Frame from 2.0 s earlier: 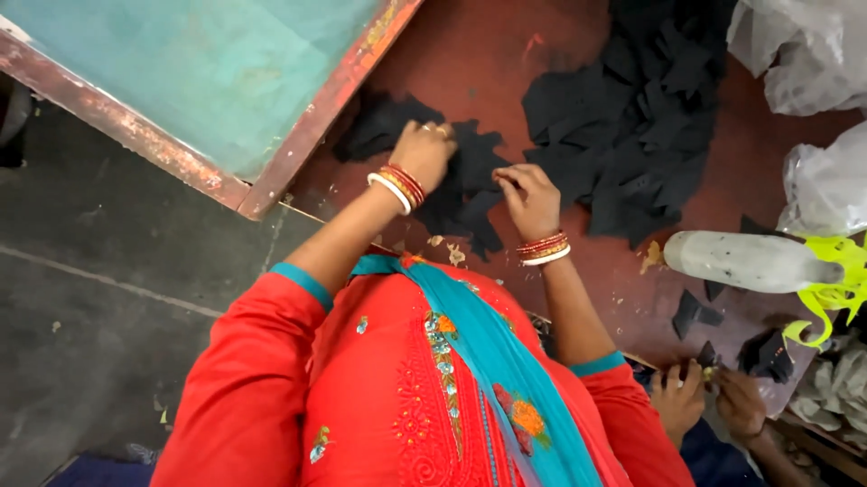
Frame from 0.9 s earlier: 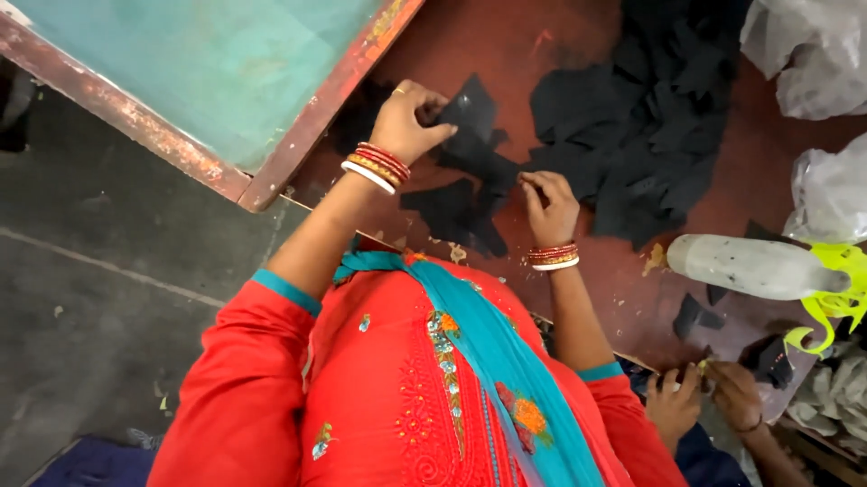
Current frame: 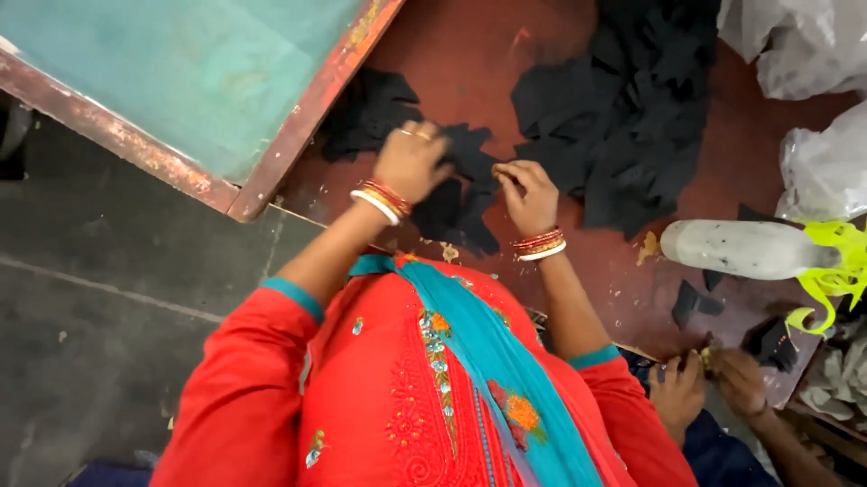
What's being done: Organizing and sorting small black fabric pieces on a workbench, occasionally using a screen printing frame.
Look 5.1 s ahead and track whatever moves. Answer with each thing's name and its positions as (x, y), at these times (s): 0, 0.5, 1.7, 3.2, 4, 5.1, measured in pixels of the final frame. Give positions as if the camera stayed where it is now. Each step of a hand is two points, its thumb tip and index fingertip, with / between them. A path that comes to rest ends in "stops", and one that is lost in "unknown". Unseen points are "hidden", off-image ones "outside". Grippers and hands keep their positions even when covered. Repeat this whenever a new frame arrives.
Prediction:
black fabric piece: (467, 149) (481, 128) hidden hidden hidden hidden
black fabric piece: (447, 212) (447, 212) (468, 190) (463, 197) (466, 208) (414, 136)
left hand: (449, 169)/(447, 142) (477, 162)/(478, 160) (449, 183)/(436, 167) (441, 201)/(436, 177) (438, 217)/(459, 203) (415, 171)/(400, 139)
right hand: (504, 174)/(502, 165) (536, 174)/(535, 165) (499, 193)/(496, 185) (498, 211)/(495, 202) (511, 200)/(510, 192) (485, 194)/(482, 186)

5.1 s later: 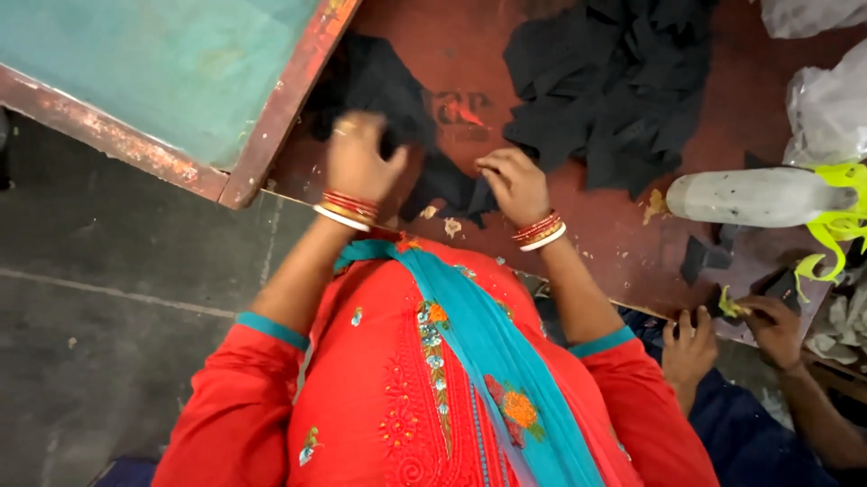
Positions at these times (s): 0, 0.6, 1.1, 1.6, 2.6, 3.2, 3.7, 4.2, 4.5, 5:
black fabric piece: (404, 119) (388, 93) hidden hidden hidden hidden hidden hidden hidden hidden
black fabric piece: (442, 187) (432, 176) (393, 127) (393, 127) (393, 127) (393, 127) hidden hidden hidden hidden
black fabric piece: hidden (490, 190) (471, 186) (476, 174) (428, 76) stops
black fabric piece: hidden hidden hidden hidden hidden hidden hidden (471, 193) (452, 184) (447, 173)
left hand: (407, 156)/(390, 123) (424, 207)/(404, 187) (487, 206)/(494, 189) (465, 204)/(456, 184) (420, 174)/(432, 147) (438, 191)/(439, 174) (476, 146)/(485, 105) (450, 190)/(465, 169) (422, 202)/(422, 165) (423, 197)/(422, 175)
right hand: (480, 175)/(477, 166) (438, 199)/(432, 188) (532, 183)/(531, 176) (508, 184)/(504, 177) (507, 195)/(505, 185) (461, 206)/(457, 197) (547, 213)/(548, 203) (531, 215)/(533, 205) (479, 186)/(477, 177) (447, 202)/(440, 193)

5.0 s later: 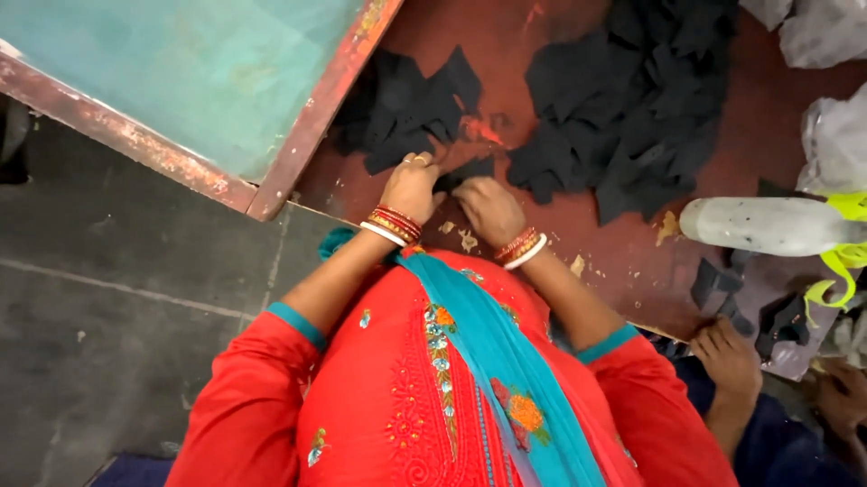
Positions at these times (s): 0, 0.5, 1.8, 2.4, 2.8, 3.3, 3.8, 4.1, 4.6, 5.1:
black fabric piece: (463, 173) (459, 179) (446, 154) hidden hidden hidden hidden hidden hidden hidden
black fabric piece: hidden hidden hidden (494, 173) (461, 176) (466, 170) (380, 98) (380, 98) hidden hidden
left hand: (440, 196)/(438, 175) (443, 197)/(434, 180) (437, 181)/(428, 156) (477, 170)/(482, 146) (441, 194)/(442, 169) (440, 190)/(442, 163) (447, 192)/(442, 172) (447, 190)/(440, 174) (464, 193)/(447, 173) (443, 188)/(442, 174)
right hand: (463, 202)/(456, 193) (466, 185)/(464, 178) (516, 202)/(514, 196) (546, 196)/(547, 189) (478, 187)/(476, 180) (479, 202)/(474, 193) (466, 163)/(464, 156) (476, 188)/(472, 180) (494, 176)/(490, 169) (463, 167)/(460, 158)

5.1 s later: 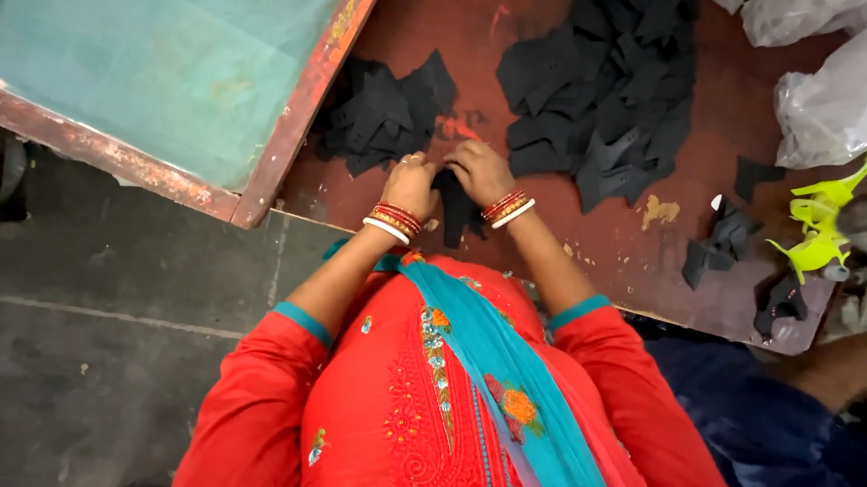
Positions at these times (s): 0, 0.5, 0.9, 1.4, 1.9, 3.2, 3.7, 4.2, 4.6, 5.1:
black fabric piece: (452, 189) (391, 116) (384, 121) hidden hidden hidden hidden hidden hidden hidden
black fabric piece: (458, 219) (458, 219) (454, 201) (443, 200) (407, 130) (396, 128) hidden hidden hidden hidden
black fabric piece: hidden hidden hidden hidden hidden (484, 183) (499, 199) (496, 189) (498, 191) hidden
left hand: (433, 191)/(433, 177) (426, 185)/(412, 148) (436, 211)/(439, 188) (435, 210)/(438, 166) (470, 176)/(468, 130) (465, 201)/(461, 175) (471, 203)/(487, 175) (483, 207)/(485, 187) (479, 205)/(482, 189) (462, 187)/(461, 164)
right hand: (452, 170)/(449, 161) (507, 196)/(505, 189) (494, 201)/(491, 194) (454, 199)/(450, 191) (527, 223)/(525, 214) (549, 206)/(549, 198) (526, 201)/(523, 193) (507, 201)/(505, 192) (506, 216)/(502, 206) (514, 207)/(511, 193)

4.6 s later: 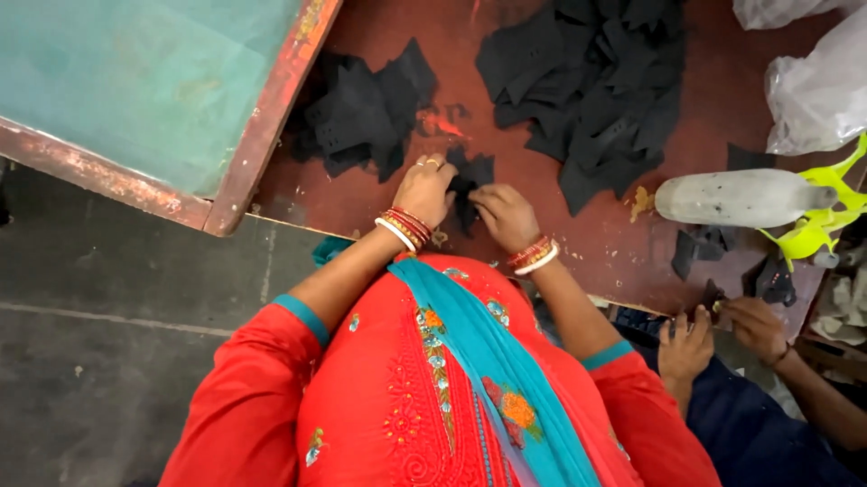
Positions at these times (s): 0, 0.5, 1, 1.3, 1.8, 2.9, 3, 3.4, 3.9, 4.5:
black fabric piece: hidden (463, 184) (466, 171) (461, 181) (472, 177) (466, 179) (463, 182) (444, 181) (445, 185) (440, 175)
left hand: (451, 195)/(452, 178) (430, 177)/(428, 153) (442, 193)/(447, 173) (431, 172)/(419, 144) (457, 186)/(454, 174) (446, 190)/(444, 176) (442, 189)/(440, 173) (422, 193)/(415, 182) (429, 198)/(424, 182) (413, 174)/(408, 159)
right hand: (478, 206)/(474, 196) (486, 196)/(482, 182) (471, 208)/(468, 198) (494, 195)/(491, 183) (484, 184)/(480, 174) (467, 202)/(464, 192) (472, 203)/(471, 193) (479, 187)/(480, 175) (459, 193)/(458, 182) (477, 198)/(477, 189)

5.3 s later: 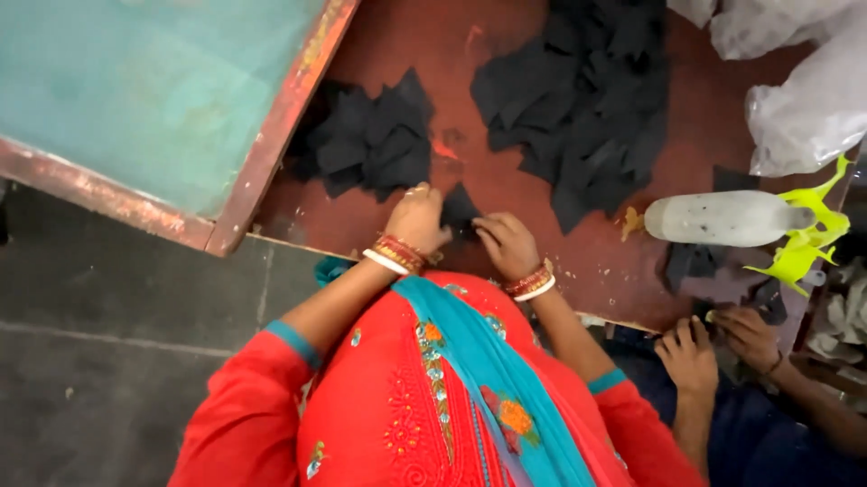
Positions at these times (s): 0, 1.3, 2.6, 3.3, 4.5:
black fabric piece: hidden (489, 207) (481, 214) (461, 223) (457, 217)
left hand: (444, 227)/(430, 204) (448, 218)/(488, 219) (463, 217)/(452, 198) (451, 228)/(452, 208) (443, 229)/(444, 208)
right hand: (481, 231)/(479, 220) (552, 228)/(555, 217) (518, 214)/(518, 203) (469, 214)/(467, 202) (466, 233)/(462, 223)

